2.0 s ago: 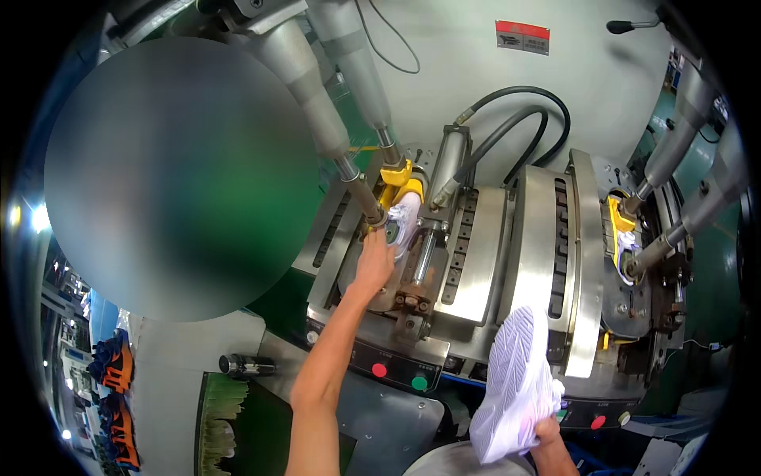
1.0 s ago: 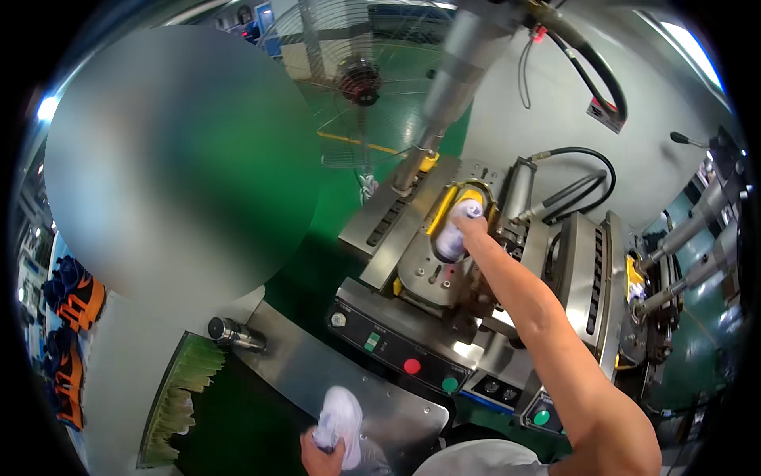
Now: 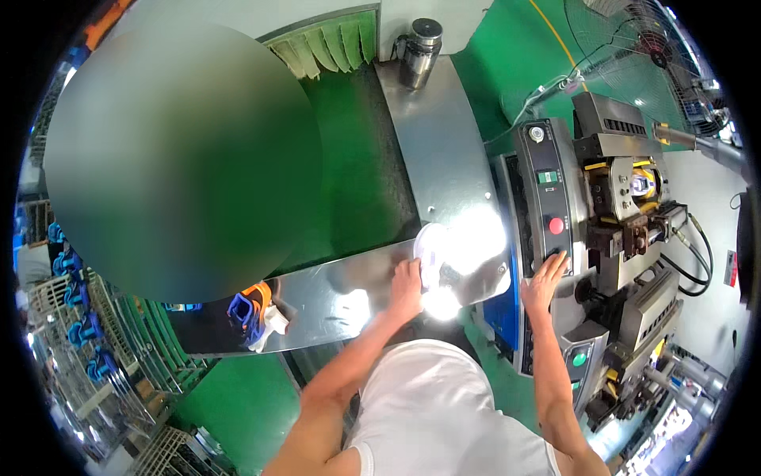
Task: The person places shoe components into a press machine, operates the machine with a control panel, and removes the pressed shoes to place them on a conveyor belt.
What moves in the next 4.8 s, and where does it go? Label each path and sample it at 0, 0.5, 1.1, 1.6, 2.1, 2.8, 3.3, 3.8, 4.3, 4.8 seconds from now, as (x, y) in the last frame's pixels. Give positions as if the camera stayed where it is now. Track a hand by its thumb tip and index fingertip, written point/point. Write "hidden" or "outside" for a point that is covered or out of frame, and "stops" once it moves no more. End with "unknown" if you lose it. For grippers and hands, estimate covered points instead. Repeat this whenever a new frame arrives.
white sneaker: (429, 253) (419, 264) (460, 302) (502, 348) (502, 356) (503, 357) (498, 372) (495, 371) (537, 385) (600, 418)
left hand: (433, 289)/(417, 261) (385, 273)/(382, 260) (448, 299)/(453, 270) (486, 334)/(491, 310) (496, 332)/(491, 310) (492, 353)/(496, 321) (501, 330)/(504, 311) (500, 341)/(510, 311) (535, 364)/(549, 336) (622, 391)/(622, 376)
right hand: (529, 280)/(555, 256) (406, 276)/(440, 266) (438, 335)/(475, 312) (473, 376)/(510, 357) (470, 382)/(504, 366) (471, 381)/(508, 361) (480, 390)/(503, 363) (469, 389)/(499, 364) (493, 405)/(526, 378) (569, 417)/(575, 410)

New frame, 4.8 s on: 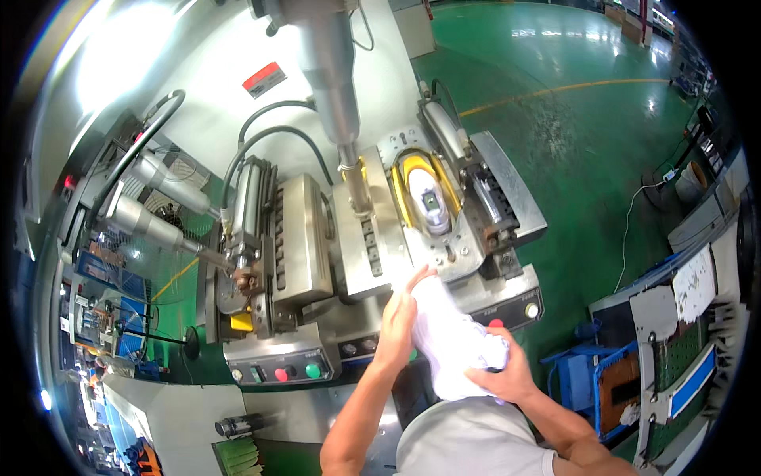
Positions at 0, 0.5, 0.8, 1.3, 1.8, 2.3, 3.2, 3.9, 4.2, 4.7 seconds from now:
white sneaker: (455, 339) (531, 318) (512, 280) (433, 195) (440, 188) (467, 163) stops
white sneaker: hidden hidden hidden hidden (225, 266) (225, 266) (225, 266) (225, 266) (225, 266) (262, 245)
white sneaker: (428, 200) (426, 202) (415, 201) (353, 414) (368, 419) (366, 416) (364, 423) stops
white sneaker: outside outside outside outside outside outside outside outside (310, 447) (401, 341)
left hand: (418, 293)/(419, 267) (435, 202)/(407, 194) (421, 221)/(392, 197) (354, 436)/(342, 416) (387, 425)/(363, 430) (398, 414)/(375, 419) outside outside/(306, 473) (282, 431)/(267, 404) (272, 263)/(257, 251)
right hand: (466, 373)/(480, 335) (535, 346)/(549, 325) (515, 306)/(533, 280) (425, 192)/(438, 181) (431, 188)/(447, 174) (417, 357)/(408, 324) (533, 391)/(542, 372) (350, 449)/(358, 451) (350, 440)/(334, 415) (413, 372)/(405, 341)

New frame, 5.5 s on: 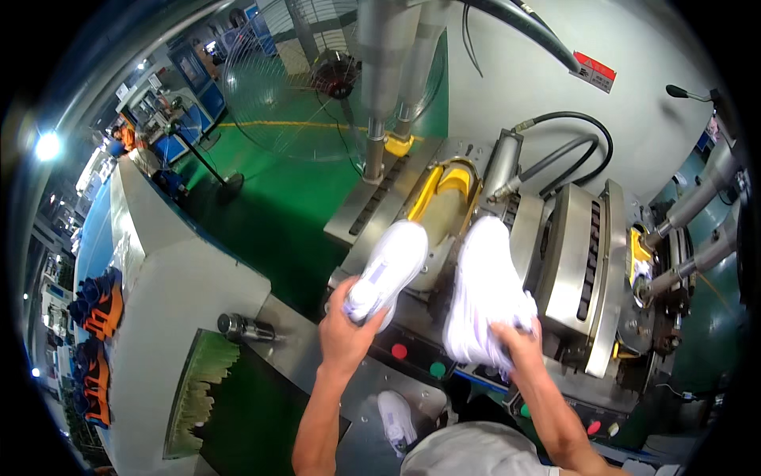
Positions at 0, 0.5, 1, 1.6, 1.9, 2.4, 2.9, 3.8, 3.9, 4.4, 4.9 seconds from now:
white sneaker: (388, 273) (342, 433) (364, 436) (357, 441) (344, 445) (372, 450) (427, 467) hidden hidden hidden hidden
white sneaker: (397, 422) (397, 422) (397, 422) (397, 422) (398, 418) (414, 443) (470, 467) hidden hidden hidden hidden
white sneaker: (487, 297) (447, 210) (450, 208) (450, 193) stops
left hand: (381, 312)/(352, 282) (356, 451)/(337, 447) (387, 452)/(362, 446) (377, 456)/(356, 446) (360, 466)/(338, 449) (380, 471)/(363, 451) outside/(408, 461) outside unknown
right hand: (490, 323)/(493, 303) (436, 208)/(462, 205) (441, 200)/(444, 201) (416, 416)/(421, 384) (398, 433)/(419, 411) (414, 468)/(437, 444) outside/(487, 474) unknown

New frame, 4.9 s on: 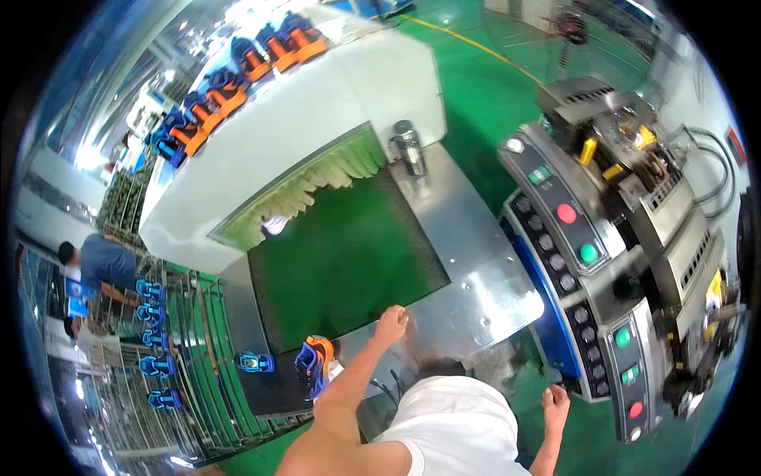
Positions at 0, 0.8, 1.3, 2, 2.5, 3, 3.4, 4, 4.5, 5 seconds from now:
white sneaker: hidden hidden hidden (686, 306) (686, 306) (684, 303) (679, 316) (564, 310) (566, 308) (563, 334)
white sneaker: (275, 225) (282, 223) (319, 256) (572, 305) (639, 408) (642, 417) (691, 346) (678, 307) (690, 300) (690, 300)
left hand: (405, 318)/(402, 310) (282, 219)/(274, 211) (317, 266)/(304, 249) (585, 267)/(593, 251) (689, 321)/(688, 303) (688, 305)/(691, 280) (667, 331)/(680, 294) (560, 334)/(554, 295) (548, 338)/(557, 299) (530, 353)/(564, 328)
right hand: (548, 391)/(551, 387) (566, 421)/(571, 421) (530, 379)/(534, 382) (571, 348)/(553, 321) (628, 435)/(632, 411) (636, 431)/(636, 427) (687, 353)/(690, 350) (678, 304)/(682, 308) (627, 321)/(637, 302) (577, 338)/(576, 330)

